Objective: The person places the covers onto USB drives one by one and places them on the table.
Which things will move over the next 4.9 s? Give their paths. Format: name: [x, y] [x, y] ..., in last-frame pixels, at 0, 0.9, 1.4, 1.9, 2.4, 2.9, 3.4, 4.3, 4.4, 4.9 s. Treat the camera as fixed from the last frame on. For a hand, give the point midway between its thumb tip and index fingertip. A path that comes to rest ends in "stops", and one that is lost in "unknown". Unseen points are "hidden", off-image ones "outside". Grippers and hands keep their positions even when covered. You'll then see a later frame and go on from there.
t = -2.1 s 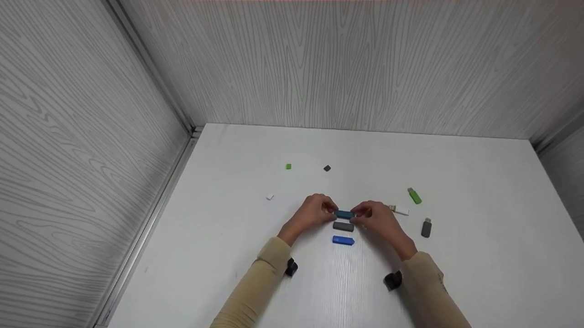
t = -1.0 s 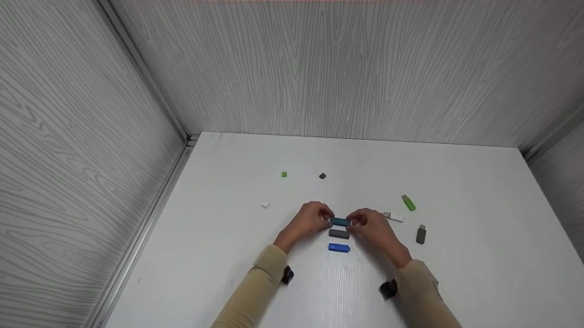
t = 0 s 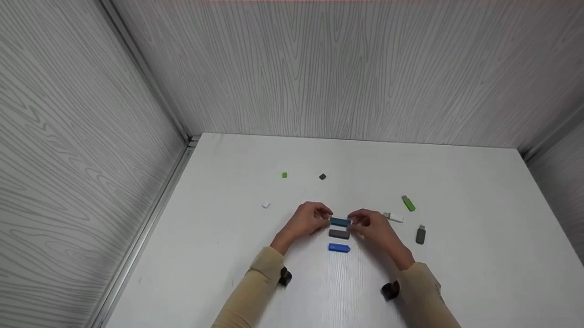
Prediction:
left hand: [327, 213] [307, 209] [297, 208] [286, 205] [276, 203] [266, 199] stops
right hand: [345, 217] [354, 215] [364, 214] [369, 214] [374, 214] [379, 213] [383, 211] [387, 210] stops

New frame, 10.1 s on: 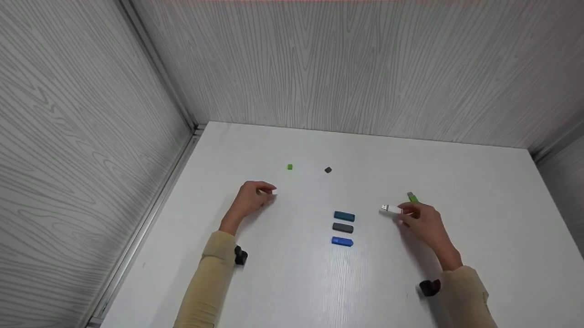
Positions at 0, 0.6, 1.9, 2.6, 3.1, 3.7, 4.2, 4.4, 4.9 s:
white USB drive: [391, 209] [388, 210] [379, 209] [376, 209] [374, 208] [371, 206] [368, 206] [366, 206] [363, 206]
white USB cap: [275, 191] [279, 194] [297, 196] [304, 197] [309, 197] [315, 197] [321, 198] [323, 198] [329, 200]
left hand: [272, 189] [276, 191] [293, 194] [301, 195] [306, 195] [311, 194] [317, 195] [320, 195] [326, 197]
right hand: [394, 207] [391, 208] [382, 207] [380, 207] [378, 206] [373, 204] [371, 204] [370, 204] [366, 203]

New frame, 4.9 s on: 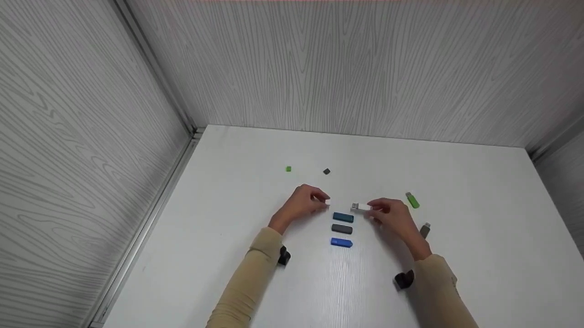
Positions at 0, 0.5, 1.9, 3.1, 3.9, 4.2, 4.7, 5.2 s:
white USB drive: [361, 207] [357, 207] [351, 206] [349, 204] stops
white USB cap: [328, 201] [333, 203] [342, 204] [341, 203] stops
left hand: [324, 198] [328, 199] [338, 199] [337, 197] stops
right hand: [365, 204] [360, 204] [352, 202] [350, 202] stops

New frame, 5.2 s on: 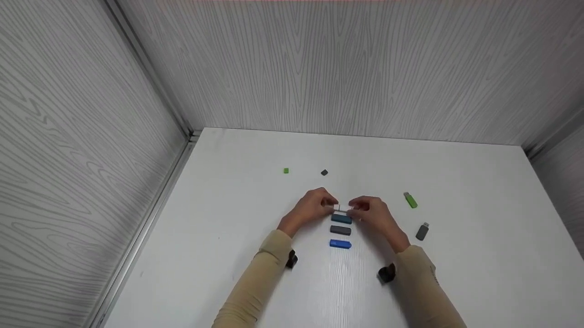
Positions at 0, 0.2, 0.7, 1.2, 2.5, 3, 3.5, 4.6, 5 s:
left hand: [331, 201] [329, 198] [316, 191] [303, 184] [281, 171] [281, 169] stops
right hand: [345, 202] [347, 199] [360, 197] [378, 195] [401, 194] [404, 194] [408, 195] stops

